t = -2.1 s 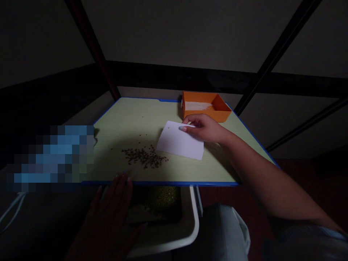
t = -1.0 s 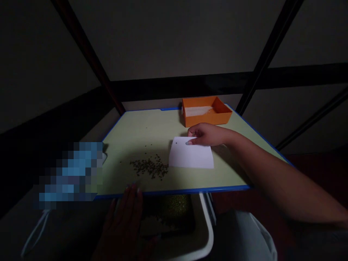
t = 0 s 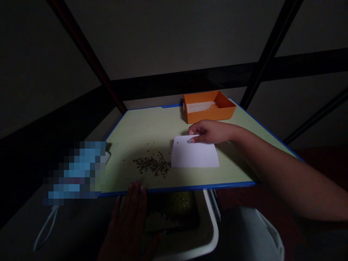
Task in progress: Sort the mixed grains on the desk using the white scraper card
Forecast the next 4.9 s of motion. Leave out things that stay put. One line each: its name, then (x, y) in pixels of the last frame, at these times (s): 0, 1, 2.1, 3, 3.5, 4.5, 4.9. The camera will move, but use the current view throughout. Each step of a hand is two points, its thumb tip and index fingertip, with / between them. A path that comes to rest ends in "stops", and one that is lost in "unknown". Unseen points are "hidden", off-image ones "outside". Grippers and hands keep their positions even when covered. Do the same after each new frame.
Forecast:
white scraper card: (195, 152) (191, 155) (192, 154) (187, 156) (188, 159) (191, 161) (192, 160)
right hand: (188, 143)/(195, 142) (186, 145)/(192, 146) (185, 144)/(190, 144) (182, 146)/(187, 147) (182, 148)/(187, 149) (183, 153)/(188, 152) (185, 149)/(189, 150)

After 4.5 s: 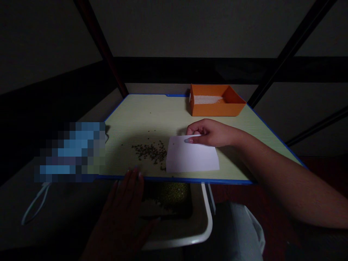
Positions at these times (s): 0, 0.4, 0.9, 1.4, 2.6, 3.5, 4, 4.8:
white scraper card: (192, 154) (194, 152) (191, 150) (194, 145) (189, 150) (190, 154) (191, 155) (187, 156)
right hand: (186, 144)/(191, 144) (187, 140)/(192, 141) (185, 138)/(192, 139) (188, 135)/(195, 136) (184, 139)/(190, 141) (183, 144)/(189, 144) (185, 145)/(192, 144) (182, 145)/(189, 146)

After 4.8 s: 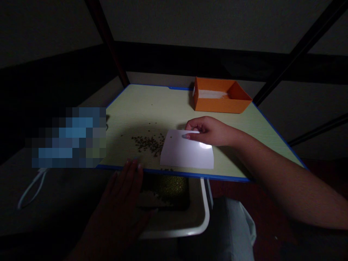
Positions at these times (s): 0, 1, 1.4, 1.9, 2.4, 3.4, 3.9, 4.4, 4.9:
white scraper card: (188, 150) (189, 151) (189, 153) (188, 154) (188, 155) (185, 150) (194, 125) (206, 117) (183, 137)
right hand: (183, 138)/(190, 140) (184, 139)/(191, 140) (184, 141)/(190, 142) (183, 142)/(190, 143) (184, 142)/(191, 143) (182, 136)/(189, 139) (195, 112)/(201, 115) (208, 109)/(216, 106) (184, 129)/(194, 125)

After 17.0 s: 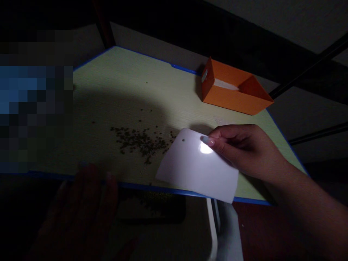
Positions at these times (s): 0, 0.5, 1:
white scraper card: (200, 165) (191, 173) (192, 168)
right hand: (201, 144)/(212, 158) (192, 154)/(203, 167) (199, 149)/(199, 159)

